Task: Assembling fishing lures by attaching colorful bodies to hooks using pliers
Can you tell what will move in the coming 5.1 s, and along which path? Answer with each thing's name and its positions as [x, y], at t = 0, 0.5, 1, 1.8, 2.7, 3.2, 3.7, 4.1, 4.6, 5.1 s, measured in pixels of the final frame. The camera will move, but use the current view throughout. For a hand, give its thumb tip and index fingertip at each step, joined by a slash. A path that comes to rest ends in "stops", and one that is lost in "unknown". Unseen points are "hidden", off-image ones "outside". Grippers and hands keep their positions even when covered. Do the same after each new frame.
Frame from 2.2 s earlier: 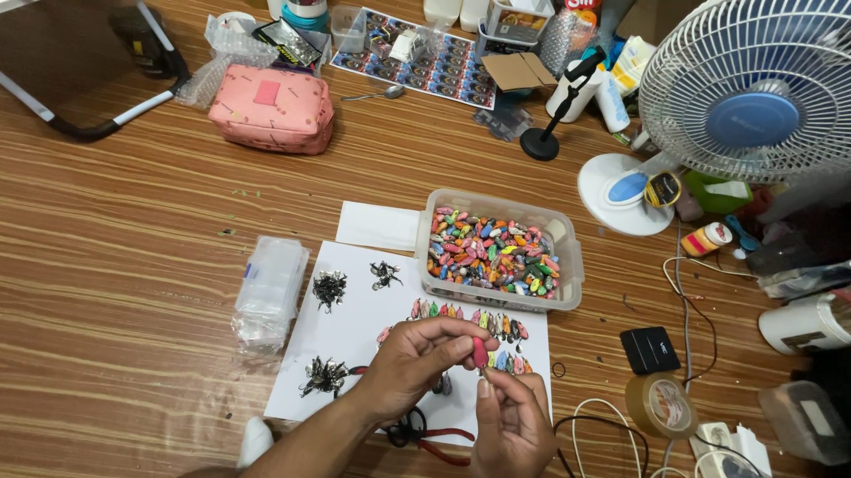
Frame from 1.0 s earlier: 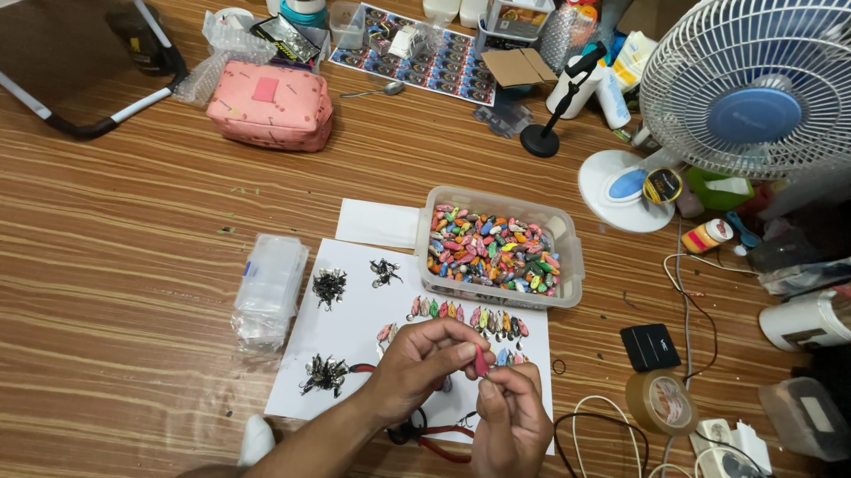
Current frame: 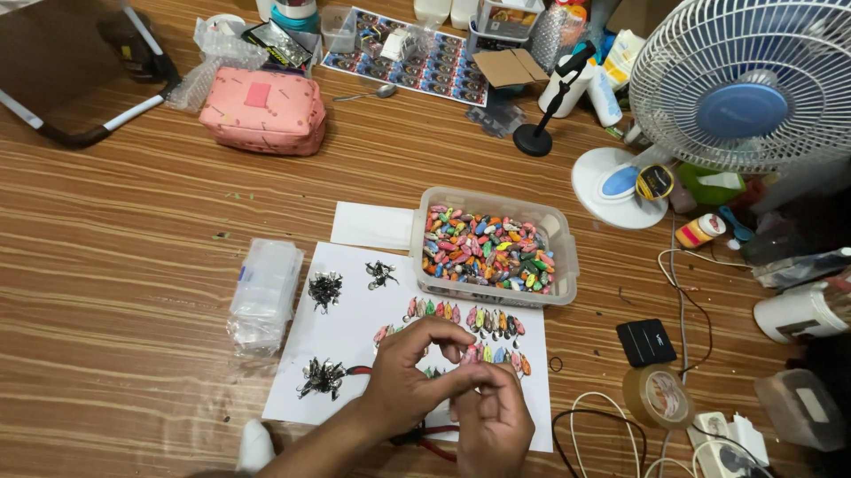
pink fishing lure: [471, 358] [472, 357] [465, 345] hidden [462, 361] [462, 361] [459, 361] [460, 365] [454, 368] [452, 366]
left hand: [480, 376]/[470, 348] [481, 375]/[471, 348] [468, 354]/[468, 336] [446, 355]/[452, 346] [465, 374]/[465, 360] [463, 372]/[467, 357] [463, 377]/[469, 360] [464, 380]/[470, 367] [463, 379]/[460, 374] [458, 380]/[457, 373]
right hand: [462, 395]/[466, 370] [464, 390]/[466, 373] [464, 371]/[467, 354] [516, 349]/[535, 338] [478, 373]/[479, 356] [483, 374]/[481, 364] [483, 377]/[484, 372] [485, 380]/[488, 380] [486, 383]/[490, 384] [490, 386]/[494, 387]

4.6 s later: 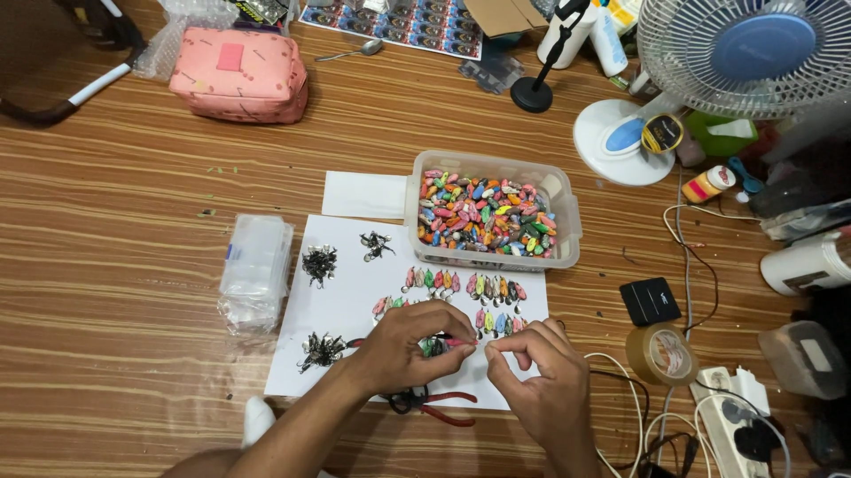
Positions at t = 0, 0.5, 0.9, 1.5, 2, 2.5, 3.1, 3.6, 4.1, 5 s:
pink fishing lure: [456, 344] [454, 343] [475, 327] [481, 326] [483, 328] [482, 320] [479, 342] [465, 341] [473, 330] [466, 326]
thin threading wire: [484, 345] [484, 347] hidden hidden hidden [503, 319] [491, 325] [480, 329] hidden hidden
left hand: [465, 355]/[463, 350] [460, 357]/[460, 350] [464, 350]/[473, 317] [460, 322]/[457, 320] [464, 323]/[472, 323] [457, 323]/[461, 320] [477, 342]/[485, 329] [457, 333]/[468, 328] [453, 334]/[467, 332] [473, 336]/[440, 335]
right hand: [490, 358]/[494, 360] [494, 360]/[498, 362] [480, 345]/[474, 324] [483, 339]/[481, 322] [483, 341]/[483, 319] [508, 329]/[508, 325] [492, 340]/[489, 331] [484, 339]/[483, 332] [487, 336]/[487, 330] [481, 329]/[472, 320]

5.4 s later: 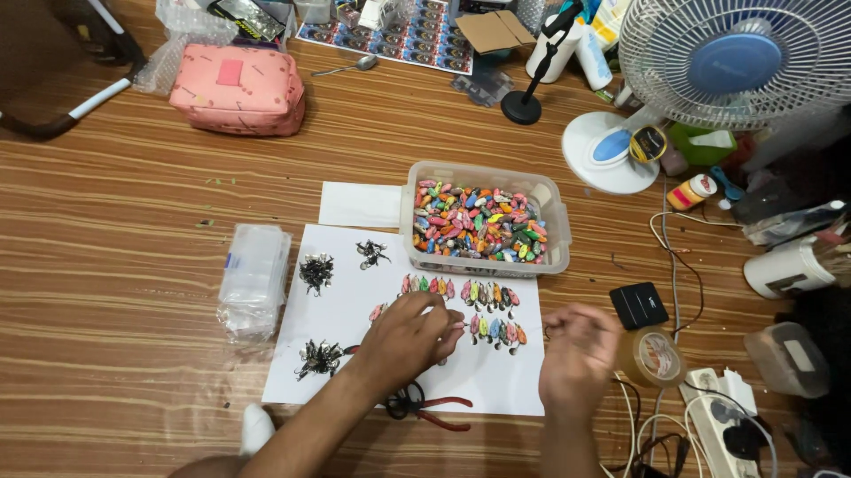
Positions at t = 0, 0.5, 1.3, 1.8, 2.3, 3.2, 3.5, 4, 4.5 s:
pink fishing lure: [455, 323] [459, 318] [458, 329] [448, 324] [459, 342] [470, 341] [470, 345] [467, 336] [466, 333]
left hand: [459, 327]/[447, 323] [449, 315]/[429, 309] [451, 321]/[457, 309] [446, 317]/[454, 295] [451, 337]/[456, 335] [457, 345]/[468, 334] [455, 348]/[469, 337] [453, 334]/[466, 321] [454, 331]/[469, 318]
right hand: [575, 318]/[579, 309] [462, 359]/[459, 360] [470, 333]/[466, 329] [458, 346]/[456, 338] [476, 344]/[464, 336] [473, 362]/[484, 341] [466, 367]/[481, 347] [463, 361]/[485, 346] [462, 354]/[481, 342]

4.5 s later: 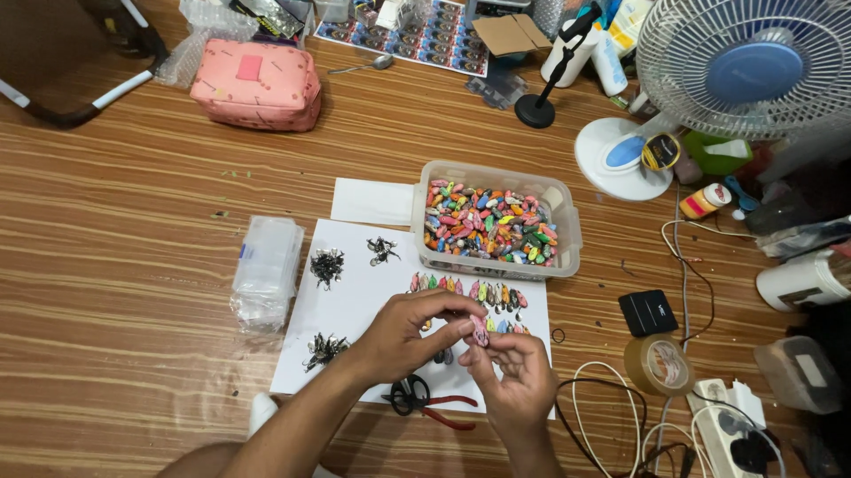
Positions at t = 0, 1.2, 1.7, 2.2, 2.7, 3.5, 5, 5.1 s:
pink fishing lure: [479, 332] [450, 312] [466, 332] [467, 341] [466, 345] [472, 323] [486, 355] [486, 360]
red-handled pliers: [427, 406] [521, 362] [542, 351] [543, 354] [546, 353] [538, 363] [537, 387] [521, 389]
left hand: [468, 328]/[483, 317] [455, 331]/[462, 302] [470, 352]/[479, 321] [472, 358]/[477, 336] [470, 357]/[467, 344] [460, 335]/[474, 309] [478, 366]/[474, 350] [479, 366]/[475, 352]
right hand: [473, 353]/[493, 341] [514, 371]/[517, 373] [563, 371]/[546, 345] [564, 374]/[551, 349] [551, 350]/[567, 340] [476, 346]/[492, 324] [476, 377]/[490, 339] [475, 375]/[481, 345]

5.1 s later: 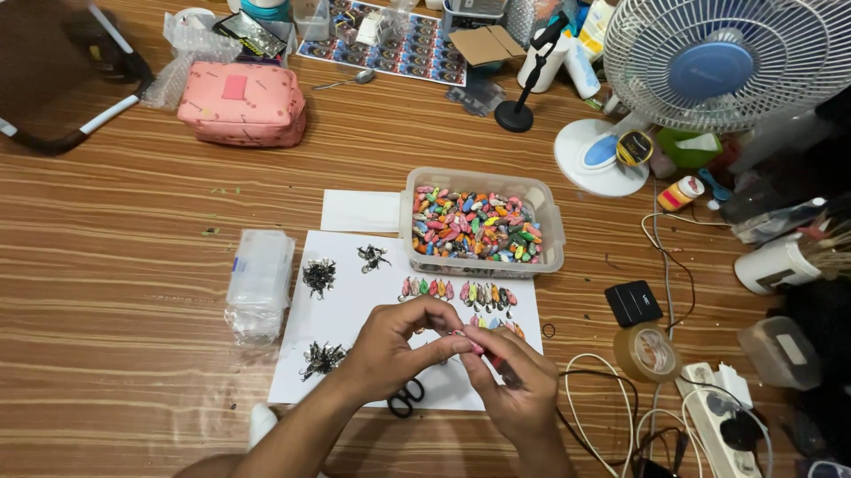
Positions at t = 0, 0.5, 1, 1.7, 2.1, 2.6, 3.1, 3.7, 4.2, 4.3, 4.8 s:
pink fishing lure: [471, 344] [458, 327] [457, 326] [455, 335] [429, 333] [432, 344] [432, 345] [418, 347] [413, 324] [413, 319] [418, 339]
red-handled pliers: [505, 369] [499, 373] [506, 371] [516, 377] [499, 356] [497, 367] [509, 359] [507, 348] [441, 360] [421, 365] [416, 379]
left hand: [464, 348]/[460, 337] [457, 339]/[458, 329] [446, 329]/[453, 313] [454, 332]/[464, 318] [461, 365]/[457, 310] [457, 362]/[467, 330] [454, 363]/[467, 334] [446, 358]/[460, 333] [431, 342]/[441, 301] [415, 313]/[434, 297] [424, 325]/[426, 312]
right hand: [461, 359]/[466, 330] [454, 366]/[465, 332] [457, 364]/[468, 327] [463, 353]/[478, 337] [482, 360]/[472, 352] [484, 374]/[471, 357] [512, 369]/[497, 356] [515, 360]/[526, 369] [447, 367]/[445, 359] [427, 377]/[433, 371] [409, 387]/[421, 367]

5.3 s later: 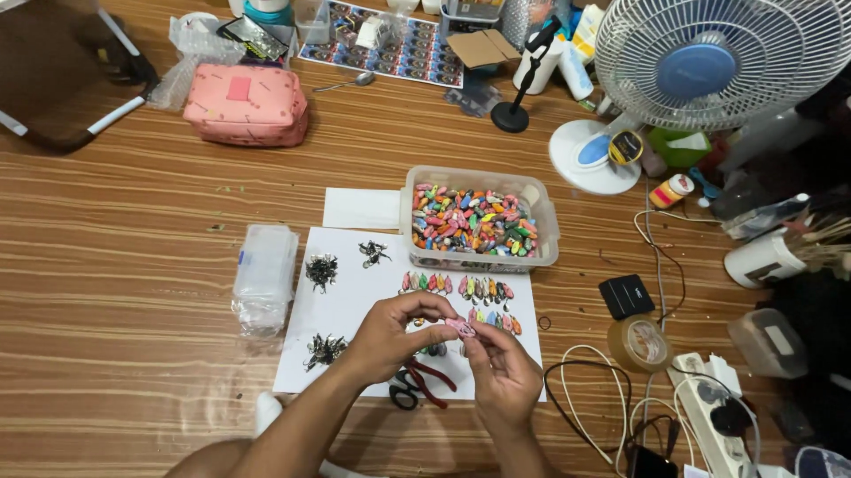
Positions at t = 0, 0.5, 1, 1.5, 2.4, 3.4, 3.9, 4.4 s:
pink fishing lure: [461, 328] [461, 323] [457, 322] [466, 321] [453, 349] [455, 335] stops
left hand: [453, 336]/[453, 324] [456, 333]/[453, 325] [455, 330]/[452, 324] [463, 333]/[463, 315] [432, 316]/[437, 299] [434, 317]/[437, 305] [441, 311]/[437, 299] [425, 294]/[424, 253]
right hand: [468, 346]/[477, 324] [456, 345]/[461, 320] [460, 345]/[468, 325] [475, 344]/[485, 323] [454, 348]/[461, 356] [479, 367]/[480, 370] [483, 314]/[485, 312] [481, 290]/[493, 252]

